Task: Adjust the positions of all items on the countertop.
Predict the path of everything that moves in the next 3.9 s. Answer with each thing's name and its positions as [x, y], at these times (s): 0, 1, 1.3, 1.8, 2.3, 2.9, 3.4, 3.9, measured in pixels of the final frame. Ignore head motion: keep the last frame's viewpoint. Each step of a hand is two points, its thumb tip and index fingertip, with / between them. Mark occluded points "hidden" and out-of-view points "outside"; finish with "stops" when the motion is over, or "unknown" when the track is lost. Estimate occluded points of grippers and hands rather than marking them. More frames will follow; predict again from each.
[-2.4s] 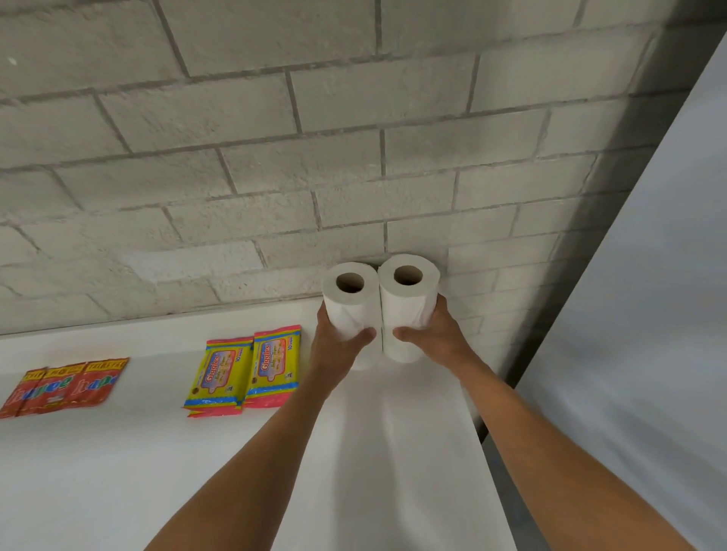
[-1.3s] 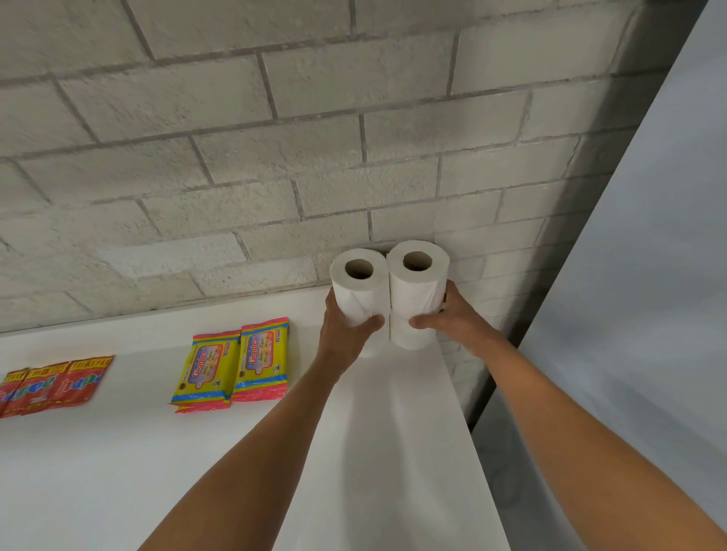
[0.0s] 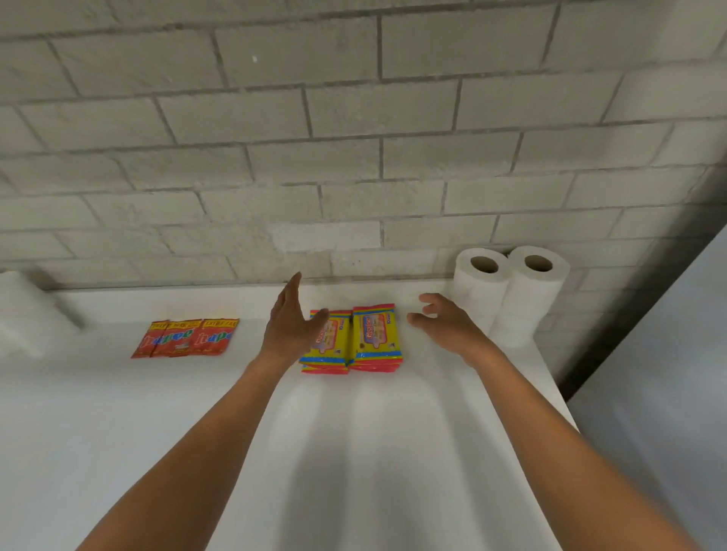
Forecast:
yellow wipe packs: [352, 339] [357, 337] [375, 336] [377, 336] [358, 337] stops
left hand: [325, 309]/[296, 273] [336, 344]/[325, 335] [352, 349]/[342, 334] [355, 347]/[346, 333] [336, 346]/[328, 334] [340, 345]/[329, 333] [328, 368]/[313, 344] [286, 415]/[277, 378]
right hand: [409, 313]/[420, 295] [392, 339]/[393, 331] [409, 340]/[407, 333] [413, 343]/[409, 333] [396, 346]/[387, 334] [399, 343]/[394, 332] [396, 355]/[403, 345] [352, 384]/[370, 353]

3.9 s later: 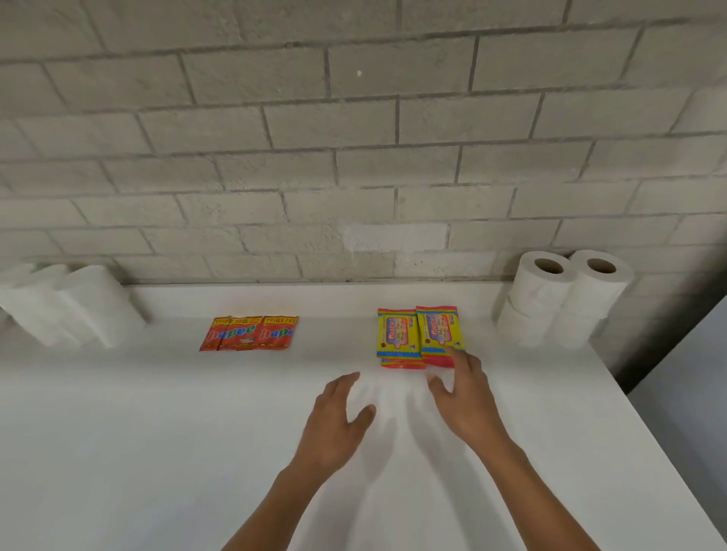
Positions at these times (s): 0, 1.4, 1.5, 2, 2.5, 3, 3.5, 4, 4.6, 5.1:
red toothpaste sachets: [250, 333] [242, 332] [245, 332] [249, 331] [253, 332] [272, 332] [297, 332] [305, 331] stops
left hand: [371, 402]/[357, 368] [222, 366]/[217, 345] [220, 360]/[219, 339] [223, 353]/[230, 331] [228, 354]/[235, 330] [251, 356]/[252, 331] [278, 357]/[275, 332] [293, 356]/[288, 330] stops
right hand: [432, 374]/[445, 346] [245, 361]/[254, 339] [244, 357]/[253, 333] [243, 356]/[247, 333] [248, 356]/[250, 334] [269, 355]/[273, 334] [295, 355]/[298, 334] [302, 356]/[305, 333] stops

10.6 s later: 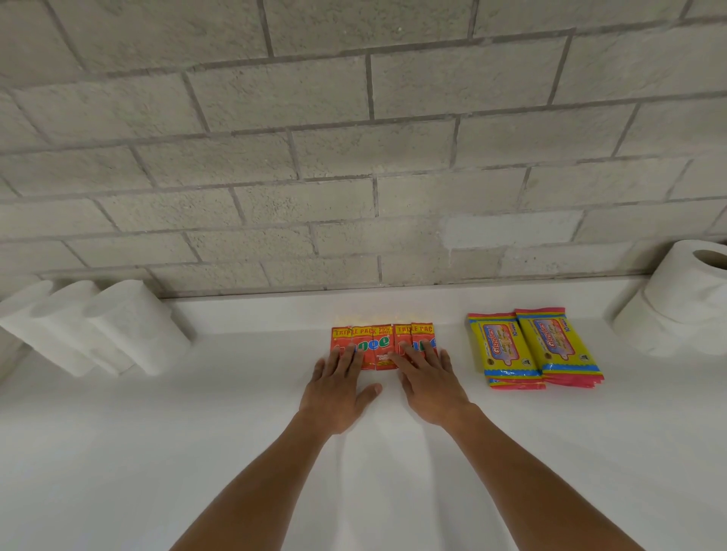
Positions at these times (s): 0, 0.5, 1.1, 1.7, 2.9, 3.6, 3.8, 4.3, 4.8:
left hand: [376, 384]/[358, 347] [359, 374]/[339, 343] [363, 374]/[346, 347] [370, 379]/[357, 359] [372, 381]/[361, 353] [361, 398]/[350, 365] [354, 407]/[342, 373] [334, 458]/[320, 403] outside/[225, 524]
right hand: [400, 372]/[393, 347] [414, 362]/[417, 341] [415, 364]/[417, 342] [400, 372]/[396, 360] [395, 376]/[390, 361] [414, 389]/[412, 365] [410, 401]/[411, 376] [383, 459]/[394, 412] outside/[340, 518]

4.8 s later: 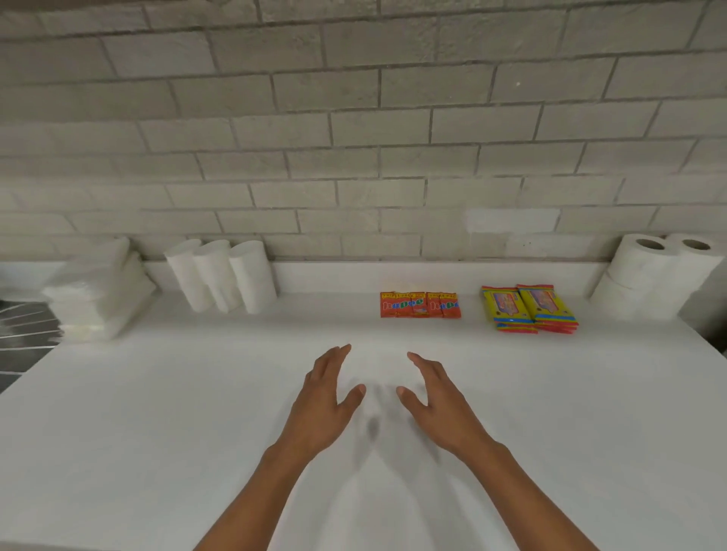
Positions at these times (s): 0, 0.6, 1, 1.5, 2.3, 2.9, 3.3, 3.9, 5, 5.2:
three columns of white coreless tissue rolls: [222, 276] [222, 276] [222, 276] [222, 276] [218, 273] [232, 274] [253, 274] [276, 272] [286, 273] [286, 273]
left hand: [362, 385]/[346, 344] [294, 444]/[278, 390] [196, 399]/[189, 353] [161, 323]/[148, 295] [187, 280]/[167, 257] [209, 281]/[203, 261] [226, 277]/[225, 260] [252, 278]/[248, 261] [247, 294]/[231, 273] [230, 294]/[221, 272]
right hand: [401, 385]/[409, 351] [332, 447]/[352, 395] [241, 377]/[268, 338] [235, 328]/[264, 300] [231, 279]/[269, 264] [222, 281]/[260, 264] [252, 287]/[277, 265] [278, 283]/[301, 265] [286, 296]/[321, 283] [262, 299]/[289, 288]

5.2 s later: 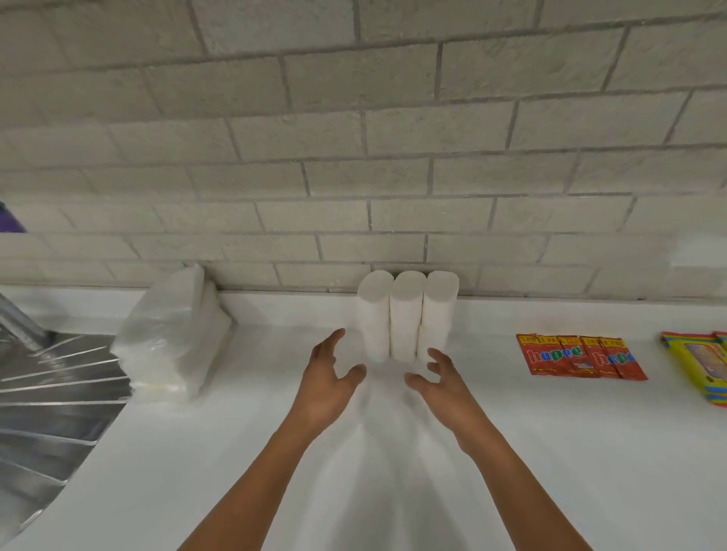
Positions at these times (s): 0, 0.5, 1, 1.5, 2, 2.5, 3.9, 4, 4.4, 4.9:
stack of plastic-wrapped white napkin packs: [171, 335] [171, 335] [171, 335] [167, 332] [173, 337] [231, 332] [247, 342] stops
left hand: [362, 362]/[341, 326] [211, 311]/[206, 280] [125, 293]/[115, 278] [121, 302]/[165, 320] [138, 313]/[177, 323] [195, 307]/[233, 318] [203, 301]/[223, 312] [201, 303]/[214, 306] [211, 322]/[209, 293] [345, 453]/[342, 389]
right hand: [406, 370]/[428, 345] [279, 312]/[292, 303] [191, 298]/[217, 300] [184, 305]/[205, 320] [189, 310]/[182, 324] [255, 315]/[238, 321] [285, 321]/[285, 330] [282, 325]/[293, 333] [283, 354]/[310, 349] [389, 465]/[409, 448]

